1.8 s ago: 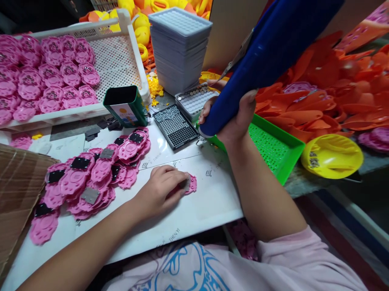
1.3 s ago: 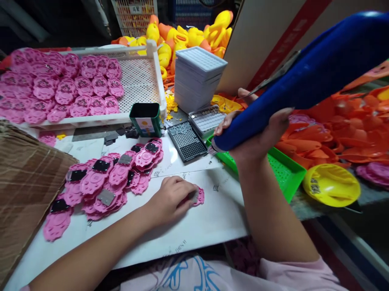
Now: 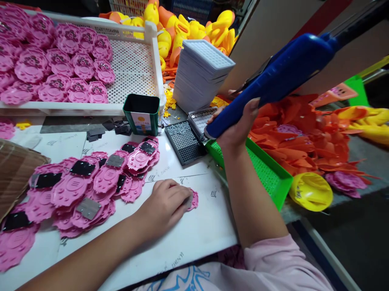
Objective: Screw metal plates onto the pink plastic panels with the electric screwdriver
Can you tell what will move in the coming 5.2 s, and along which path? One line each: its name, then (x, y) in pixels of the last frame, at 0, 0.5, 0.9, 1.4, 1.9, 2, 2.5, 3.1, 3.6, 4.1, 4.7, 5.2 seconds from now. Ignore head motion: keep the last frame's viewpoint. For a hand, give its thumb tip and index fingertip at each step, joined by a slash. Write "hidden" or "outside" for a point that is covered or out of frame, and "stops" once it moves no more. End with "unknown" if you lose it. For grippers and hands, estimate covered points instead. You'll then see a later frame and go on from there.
blue electric screwdriver: (270, 85) (300, 92) (256, 164) (250, 162) (241, 175) (238, 173) (274, 90) (265, 89) (265, 86) (267, 147) (233, 177) (236, 181)
left hand: (186, 203)/(194, 198) (184, 201)/(191, 194) (185, 198)/(189, 189) (185, 199)/(189, 189) (183, 198)/(189, 191) (182, 198)/(189, 192) (183, 200)/(188, 191) (183, 202)/(188, 192) (184, 202)/(188, 191) (186, 201)/(186, 194) (185, 200)/(186, 195) (187, 199)/(187, 197)
right hand: (259, 96)/(233, 98) (307, 96)/(255, 99) (315, 177)/(237, 140) (310, 172)/(230, 145) (274, 196)/(207, 175) (286, 208)/(206, 173) (286, 91)/(247, 89) (273, 96)/(240, 92) (266, 94)/(233, 94) (337, 135)/(247, 121) (254, 177)/(239, 151) unknown

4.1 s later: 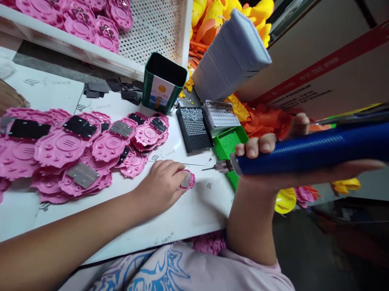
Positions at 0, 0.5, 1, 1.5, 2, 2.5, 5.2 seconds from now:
blue electric screwdriver: (310, 150) (265, 172) (268, 176) (272, 181) (329, 97) (312, 96) (309, 89)
left hand: (185, 186)/(187, 179) (185, 184)/(186, 180) (187, 185)/(186, 182) (186, 185)/(184, 183) (186, 189)/(189, 171) (182, 189)/(186, 180) (186, 197)/(181, 180)
right hand: outside/(300, 119) (294, 176)/(286, 147) unknown

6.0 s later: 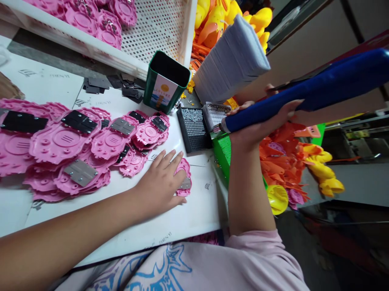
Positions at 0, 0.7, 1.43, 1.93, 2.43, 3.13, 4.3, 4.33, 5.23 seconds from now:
blue electric screwdriver: (303, 93) (255, 179) (248, 177) (247, 188) (267, 172) (288, 155) (318, 150) (319, 149) (312, 142)
pink plastic panel with metal plate: (184, 178) (186, 178) (186, 178) (187, 178) (186, 178) (174, 178) outside outside hidden
pink plastic panel: (109, 29) (109, 29) (109, 29) (109, 29) (109, 29) (109, 29) (109, 29) (109, 29) (112, 6)
left hand: (183, 199)/(179, 179) (184, 198)/(181, 179) (183, 200)/(182, 178) (183, 199)/(183, 178) (184, 197)/(183, 177) (177, 213)/(167, 190) (18, 111)/(26, 100) (32, 102)/(38, 94) (127, 45)/(121, 29)
right hand: (307, 101)/(274, 91) (290, 185)/(245, 175) (270, 176)/(267, 143) (246, 163)/(222, 184) unknown

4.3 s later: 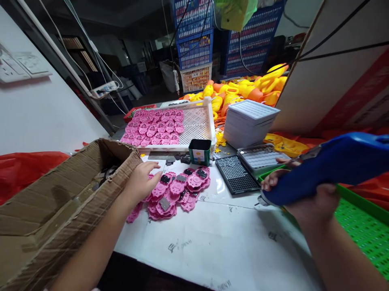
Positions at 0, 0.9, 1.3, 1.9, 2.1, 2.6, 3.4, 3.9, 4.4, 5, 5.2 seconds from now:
blue electric screwdriver: (325, 168) (331, 163) (335, 163) (341, 165) (350, 164) (352, 164) (350, 151) (305, 128) (295, 128) (321, 124) (312, 148)
pink plastic panel: (174, 138) (178, 129) (178, 126) (229, 179) (231, 204) (232, 214) (234, 217) (234, 221) stops
left hand: (160, 172)/(160, 169) (185, 138)/(182, 133) (184, 135)/(182, 129) (219, 218)/(221, 199) (225, 248)/(225, 224) (230, 265)/(224, 233) (231, 216)/(235, 198) (232, 216)/(236, 202) stops
right hand: (328, 185)/(281, 164) (323, 177)/(282, 161) (324, 177)/(284, 160) (341, 179)/(293, 159) (352, 177)/(296, 158) (358, 177)/(299, 158) (358, 162)/(295, 151) (294, 129)/(280, 128) (286, 131)/(272, 134) (308, 130)/(281, 131) (311, 157)/(270, 144)

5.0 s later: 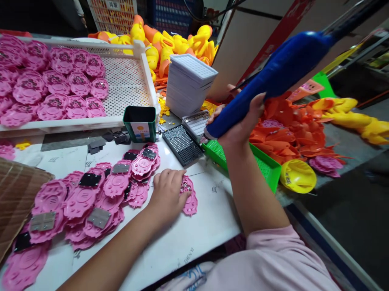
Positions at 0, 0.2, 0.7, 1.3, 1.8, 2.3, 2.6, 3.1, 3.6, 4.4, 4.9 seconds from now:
blue electric screwdriver: (267, 82) (281, 108) (259, 142) (279, 135) (284, 132) (294, 125) (309, 122) (307, 119) (307, 122) (295, 128) (286, 132)
small dark metal plate: hidden hidden hidden hidden (97, 146) (103, 136) (157, 159) (178, 176) (191, 187) stops
left hand: (184, 191)/(185, 176) (184, 190)/(187, 176) (186, 192)/(187, 178) (124, 145)/(125, 146) (99, 147)/(101, 149) (97, 132)/(103, 129) (159, 165)/(157, 147) (180, 181)/(176, 170) (188, 185)/(181, 192) (187, 191)/(188, 192) (187, 191)/(190, 189)
right hand: (260, 89)/(227, 94) (286, 119)/(227, 109) (292, 152)/(232, 134) (313, 144)/(241, 135) (311, 148)/(245, 129) (314, 149)/(247, 143) (315, 148)/(245, 132) (309, 144)/(241, 125) (315, 142)/(244, 129) (309, 143)/(244, 123) (312, 138)/(244, 125)

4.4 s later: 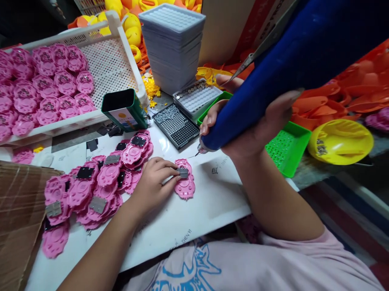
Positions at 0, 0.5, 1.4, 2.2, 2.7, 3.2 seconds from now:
blue electric screwdriver: (289, 65) (275, 77) (252, 100) (250, 105) (234, 118) (213, 136)
right hand: (305, 85)/(219, 82) (312, 74)/(221, 84) unknown

